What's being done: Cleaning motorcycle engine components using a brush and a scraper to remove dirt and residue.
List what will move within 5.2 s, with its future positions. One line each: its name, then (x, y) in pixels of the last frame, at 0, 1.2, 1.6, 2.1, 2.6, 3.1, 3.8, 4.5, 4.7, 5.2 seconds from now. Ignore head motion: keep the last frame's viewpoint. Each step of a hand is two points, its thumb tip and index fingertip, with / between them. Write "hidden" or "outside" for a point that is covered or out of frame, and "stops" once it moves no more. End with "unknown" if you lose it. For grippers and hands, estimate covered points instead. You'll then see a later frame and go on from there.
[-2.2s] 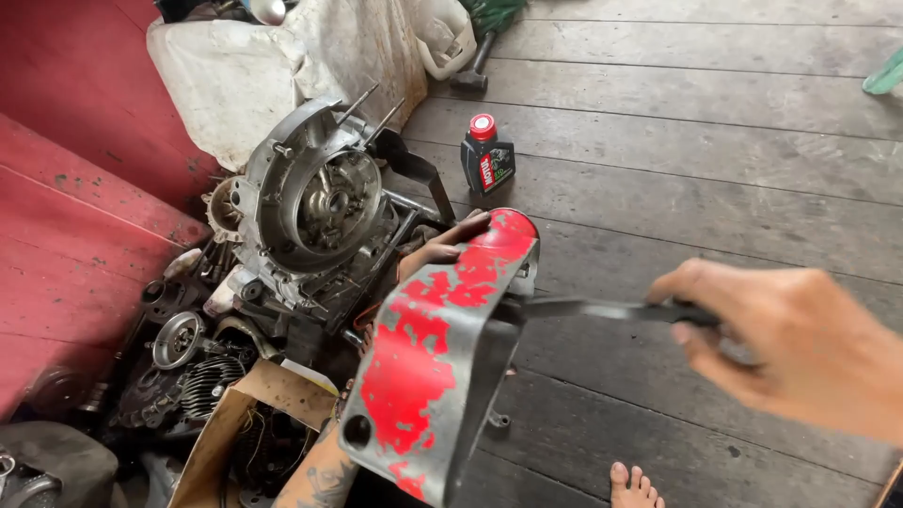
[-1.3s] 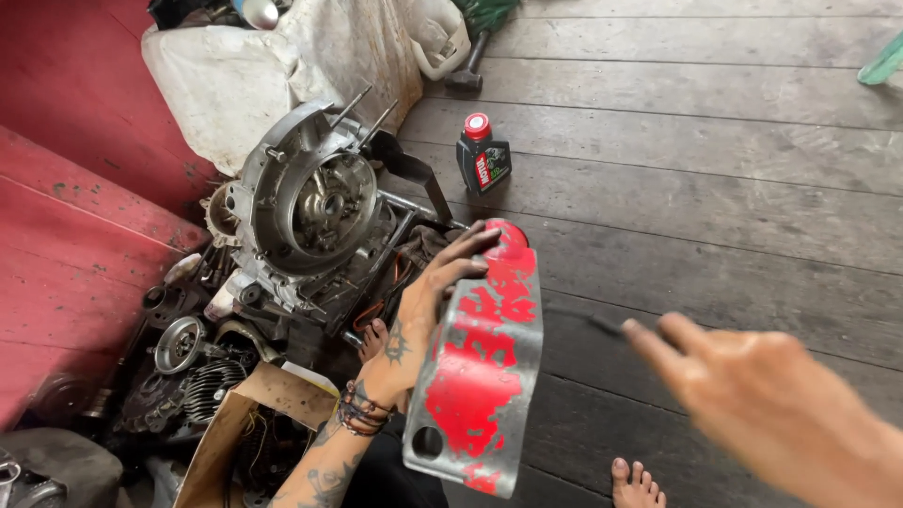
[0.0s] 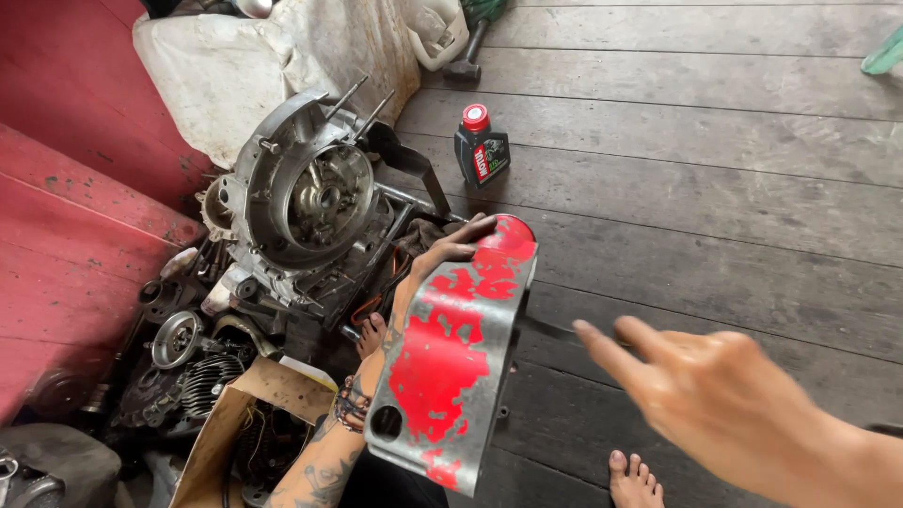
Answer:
red-painted metal carburetor air box: (454, 350) (482, 353) (479, 345) (480, 347) (447, 339) (429, 323) (413, 275) (423, 289) (436, 289) (439, 289)
gray-handled wire brush: (578, 336) (586, 336) (583, 334) (576, 336) (642, 290) (611, 331) (662, 266) (672, 283) (652, 306) (646, 311)
left hand: (470, 308)/(477, 257) (503, 316)/(493, 255) (500, 304)/(492, 250) (503, 302)/(495, 249) (462, 297)/(466, 252) (472, 332)/(471, 283) (446, 363)/(448, 304) (454, 378)/(444, 356) (478, 384)/(488, 319) (480, 395)/(471, 371)
right hand: (663, 371)/(589, 328) (658, 364)/(584, 326) (659, 358)/(590, 327) (646, 352)/(586, 329) (727, 317)/(663, 280) (670, 329)/(632, 308) (698, 279)/(689, 254) (654, 292)/(669, 267) (632, 325)/(649, 295) (624, 347)/(651, 316)

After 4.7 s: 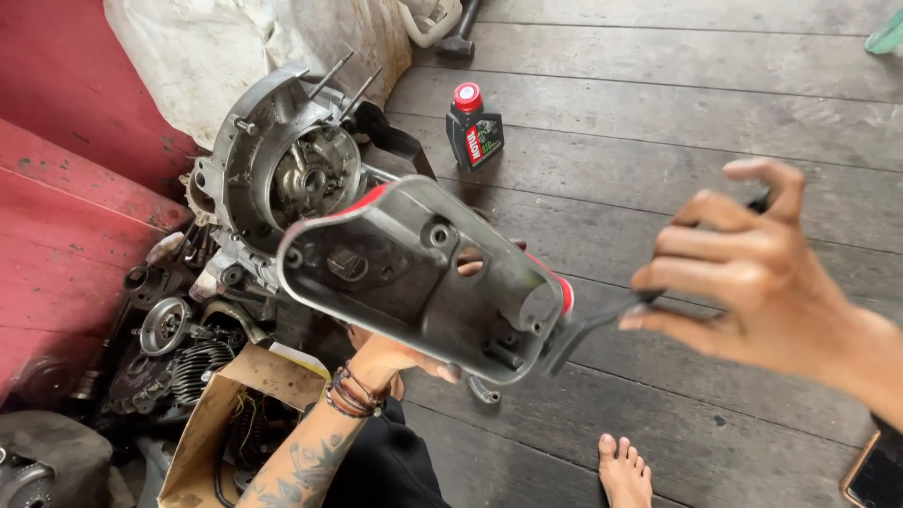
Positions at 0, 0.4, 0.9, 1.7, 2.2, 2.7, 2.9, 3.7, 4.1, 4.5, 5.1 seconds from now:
red-painted metal carburetor air box: (423, 277) (429, 275) (427, 257) (432, 272) (437, 241) (441, 237) (436, 238) (436, 238) (391, 224) (422, 220) (427, 224)
gray-handled wire brush: (646, 296) (640, 302) (639, 293) (674, 275) (659, 228) (554, 298) (585, 290) (540, 335) (551, 343) (598, 261) (618, 258)
left hand: (466, 374)/(477, 308) (470, 382)/(462, 358) (489, 331)/(480, 321) (438, 351)/(464, 289) (374, 236)/(468, 213) (376, 230)/(475, 220) (364, 230)/(462, 213) (394, 259)/(470, 230) (404, 233)/(423, 234) (444, 228)/(450, 226) (435, 213)/(453, 219)
right hand: (625, 316)/(643, 285) (616, 340)/(644, 308) (644, 301)/(681, 269) (673, 289)/(675, 266) (654, 235)/(655, 233) (556, 317)/(556, 302) (584, 299)/(580, 291) (553, 343)/(546, 362) (558, 356)/(580, 370) (589, 269)/(583, 260) (593, 268)/(589, 257)

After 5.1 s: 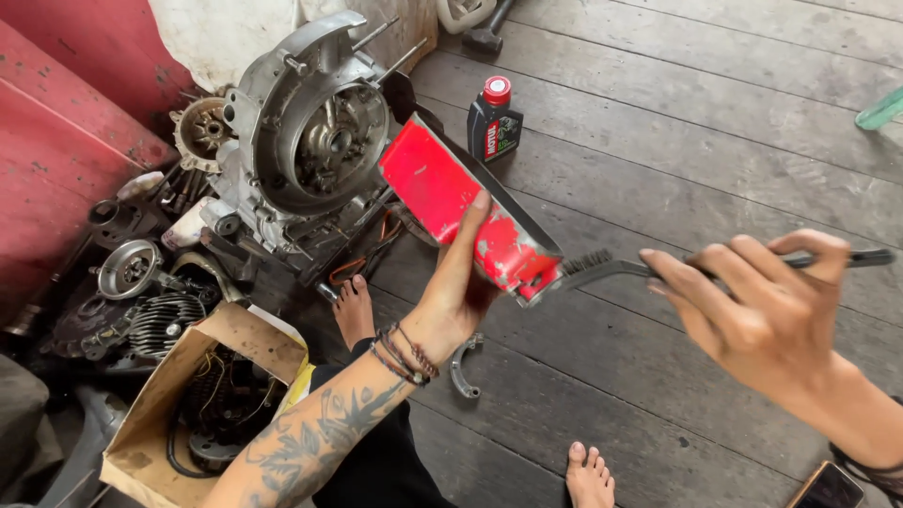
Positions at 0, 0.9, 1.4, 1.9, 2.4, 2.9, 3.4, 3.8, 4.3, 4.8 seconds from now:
red-painted metal carburetor air box: (467, 207) (482, 217) (477, 213) (471, 213) (468, 217) (471, 217) (471, 203) (460, 205) (460, 210) (476, 224)
gray-handled wire brush: (663, 271) (637, 289) (644, 282) (609, 279) (618, 274) (673, 243) (641, 281) (645, 300) (671, 264) (664, 288)
left hand: (483, 197)/(491, 207) (492, 202)/(503, 221) (492, 207)/(497, 220) (482, 203)/(494, 217) (478, 203)/(498, 218) (473, 202)/(484, 222) (449, 230)/(485, 226) (428, 261)/(474, 229) (424, 263)/(482, 242) (438, 275)/(494, 249)
right hand: (634, 277)/(634, 266) (621, 289)/(622, 278) (627, 281)/(622, 270) (614, 280)/(600, 280) (614, 274)/(611, 265) (659, 249)/(658, 240) (645, 290)/(625, 277) (656, 298)/(624, 298) (661, 273)/(647, 257) (661, 302)/(641, 289)

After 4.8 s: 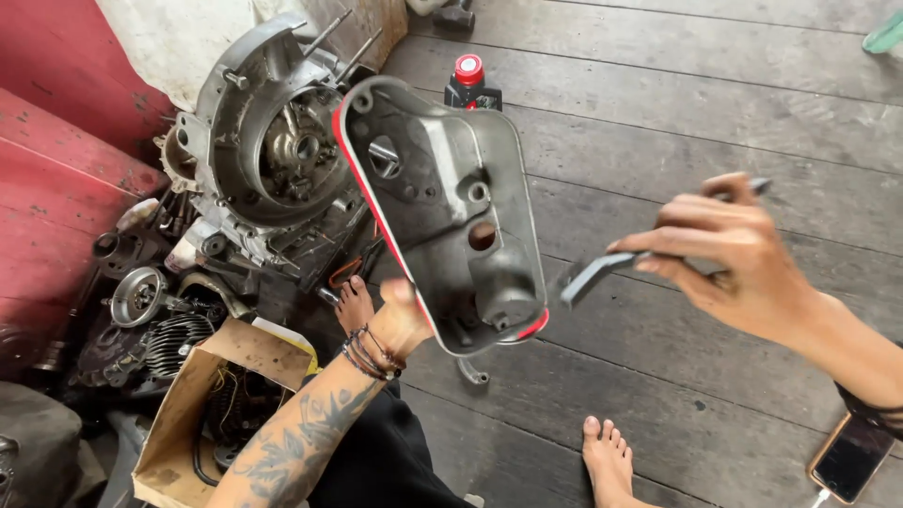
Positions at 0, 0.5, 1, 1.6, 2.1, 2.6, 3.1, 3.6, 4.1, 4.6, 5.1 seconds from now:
red-painted metal carburetor air box: (444, 213) (486, 217) (506, 238) (507, 233) (520, 255) (546, 281) (544, 291) (530, 278) (524, 269) (567, 296) (545, 332)
gray-handled wire brush: (639, 257) (620, 286) (612, 269) (606, 307) (626, 212) (638, 188) (681, 182) (670, 211) (769, 219) (799, 258) (628, 381)
left hand: (411, 270)/(468, 236) (487, 285)/(493, 256) (516, 298)/(511, 263) (520, 276)/(508, 248) (533, 247)/(506, 249) (557, 263)/(528, 280) (522, 255)/(543, 292) (494, 261)/(520, 293) (491, 257)/(513, 296) (568, 339)/(531, 296) (561, 365)/(513, 331)
right hand: (638, 271)/(616, 261) (622, 288)/(650, 296) (615, 293)/(635, 280) (642, 305)/(601, 286) (619, 218)/(636, 236) (629, 194)/(645, 207) (657, 202)/(694, 193) (660, 216)/(689, 212) (778, 236)/(763, 248) (813, 276)/(797, 266) (633, 385)/(628, 372)

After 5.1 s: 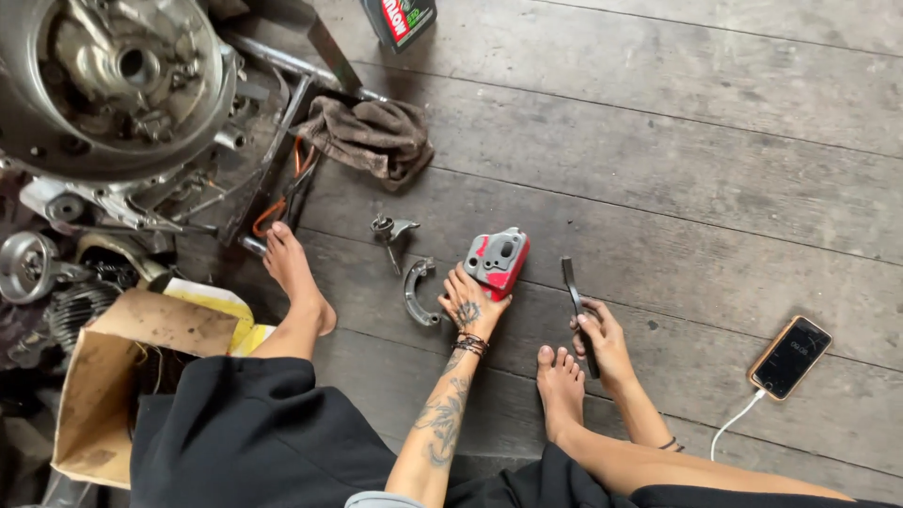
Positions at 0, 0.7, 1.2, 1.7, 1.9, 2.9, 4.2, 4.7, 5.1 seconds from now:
gray-handled wire brush: (578, 310) (531, 294) (529, 293) (538, 278) (542, 275) (534, 281) (541, 257) (521, 272) (545, 259)
left hand: (511, 297)/(460, 266) (498, 310)/(465, 261) stops
right hand: (583, 315)/(579, 301) (534, 302)/(519, 286) (537, 302)/(521, 284) (552, 287)/(538, 274) (551, 300)/(533, 285) (533, 289)/(523, 288) (540, 280)/(534, 272) (525, 289)/(513, 281) (543, 273)/(539, 270)

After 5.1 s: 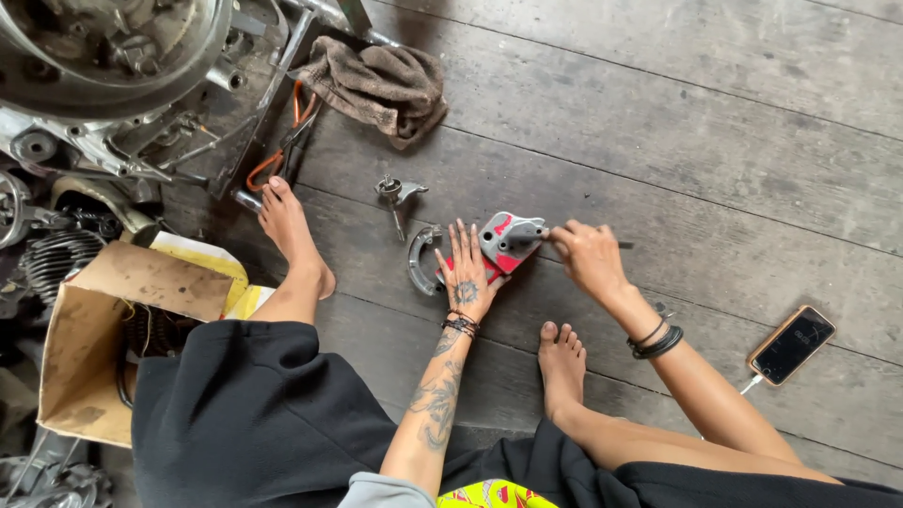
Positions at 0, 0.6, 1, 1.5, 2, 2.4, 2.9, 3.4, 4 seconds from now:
red-painted metal carburetor air box: (501, 248) (500, 248) (499, 247) (499, 245) (501, 247) (501, 246) (498, 249) (491, 255) (486, 260)
gray-handled wire brush: (556, 236) (563, 252) (559, 255) (539, 273) (572, 231) (578, 230) (567, 212) (530, 200) (509, 211)
left hand: (508, 281)/(472, 228) (509, 285)/(475, 231) (508, 282)/(475, 229) (508, 278)/(472, 230) (508, 280)/(473, 230) (509, 279)/(473, 230) (504, 285)/(460, 238) (485, 302)/(447, 260) (486, 299)/(447, 259)
right hand: (553, 250)/(550, 246) (570, 270)/(560, 264) (562, 271)/(549, 250) (544, 284)/(535, 267) (574, 236)/(570, 231) (574, 230)/(576, 228) (567, 217)/(567, 216) (517, 210)/(526, 199) (508, 226)/(508, 211)

